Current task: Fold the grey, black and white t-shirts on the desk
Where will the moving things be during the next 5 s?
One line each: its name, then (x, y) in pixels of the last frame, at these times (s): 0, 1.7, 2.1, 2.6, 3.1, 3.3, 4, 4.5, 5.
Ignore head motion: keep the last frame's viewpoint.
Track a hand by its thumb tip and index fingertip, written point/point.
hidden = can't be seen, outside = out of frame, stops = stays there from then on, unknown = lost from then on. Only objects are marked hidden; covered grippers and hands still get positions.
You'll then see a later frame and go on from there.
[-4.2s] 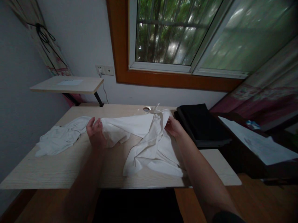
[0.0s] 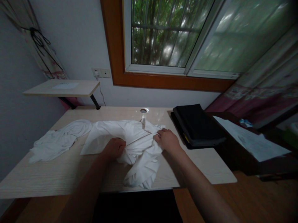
white t-shirt: (137, 144) (138, 149) (138, 153) (135, 154) (135, 162) stops
left hand: (123, 147)/(122, 151) (120, 149)/(122, 152) (126, 148)/(128, 148) (118, 125)/(118, 126) (116, 133)/(115, 134) (115, 133)/(113, 137) (107, 139)/(106, 139) (108, 123)/(111, 122) (107, 123)/(110, 121)
right hand: (156, 135)/(158, 136) (190, 115)/(196, 111) (171, 119)/(167, 117) (154, 133)/(158, 134) (156, 146)/(158, 146) (156, 147)/(159, 148) (162, 126)/(163, 126) (156, 129)/(155, 133) (157, 138)/(158, 138)

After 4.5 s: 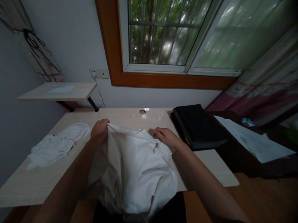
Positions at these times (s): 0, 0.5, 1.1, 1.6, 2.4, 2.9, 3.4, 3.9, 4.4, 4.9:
white t-shirt: (135, 166) (134, 166) (135, 160) (134, 160) (134, 158) (134, 160) (132, 160) (130, 159) (123, 158) (125, 157)
left hand: (106, 127)/(110, 125) (106, 126)/(108, 124) (107, 122)/(107, 122) (107, 116)/(106, 117) (115, 126)/(117, 126) (110, 141)/(114, 134) (102, 138)/(107, 129) (102, 135)/(106, 128) (96, 132)/(100, 124) (97, 134)/(102, 125)
right hand: (155, 132)/(154, 135) (156, 141)/(158, 140) (165, 113)/(164, 111) (143, 128)/(140, 127) (147, 124)/(146, 119) (151, 129)/(150, 124) (145, 134)/(146, 127) (146, 128)/(146, 122) (137, 130)/(138, 123) (154, 125)/(152, 120)

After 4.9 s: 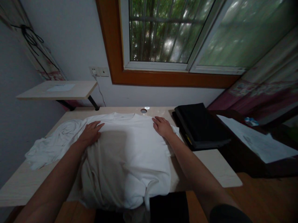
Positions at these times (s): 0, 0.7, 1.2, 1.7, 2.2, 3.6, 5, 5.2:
left hand: (98, 133)/(103, 124) (116, 125)/(114, 118) (115, 124)/(112, 118) (115, 122)/(112, 116) (115, 121)/(112, 116) (115, 121)/(112, 116) (125, 127)/(124, 127) (130, 131)/(127, 130)
right hand: (155, 124)/(153, 119) (140, 123)/(140, 117) (164, 131)/(161, 126) (167, 126)/(164, 122) (173, 129)/(173, 126) (160, 136)/(160, 137) (159, 149)/(155, 146) (153, 152)/(149, 148)

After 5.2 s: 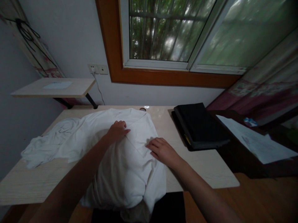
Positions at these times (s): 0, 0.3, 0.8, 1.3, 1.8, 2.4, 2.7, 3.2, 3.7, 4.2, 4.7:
left hand: (128, 130)/(125, 129) (127, 126)/(124, 126) (122, 129)/(123, 125) (125, 129)/(127, 125) (124, 129)/(126, 126) (125, 129)/(126, 124) (125, 130)/(126, 122) (124, 129)/(126, 123) (125, 131)/(127, 124) (123, 132)/(124, 124) (123, 131)/(124, 124)
right hand: (151, 152)/(146, 148) (146, 148)/(144, 147) (157, 149)/(154, 146) (163, 149)/(161, 148) (152, 122)/(148, 120) (148, 113)/(145, 110) (151, 113)/(148, 110) (147, 115)/(145, 112) (142, 124)/(145, 118) (148, 126)/(151, 119) (135, 132)/(139, 124)

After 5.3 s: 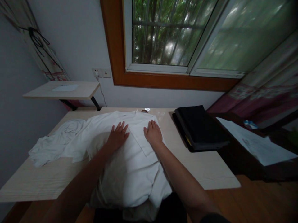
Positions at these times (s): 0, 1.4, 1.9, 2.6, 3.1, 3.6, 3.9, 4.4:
white t-shirt: (129, 157) (137, 156) stops
left hand: (128, 133)/(128, 126) (119, 122)/(117, 116) (119, 121)/(118, 116) (119, 120)/(118, 114) (119, 120)/(118, 114) (119, 120)/(118, 114) (116, 120)/(118, 117) (99, 131)/(101, 126)
right hand: (146, 128)/(150, 122) (161, 129)/(163, 123) (145, 122)/(147, 117) (150, 118)/(153, 113) (150, 118)/(153, 113) (154, 119)/(154, 115) (157, 121)/(157, 117) (157, 121)/(157, 117)

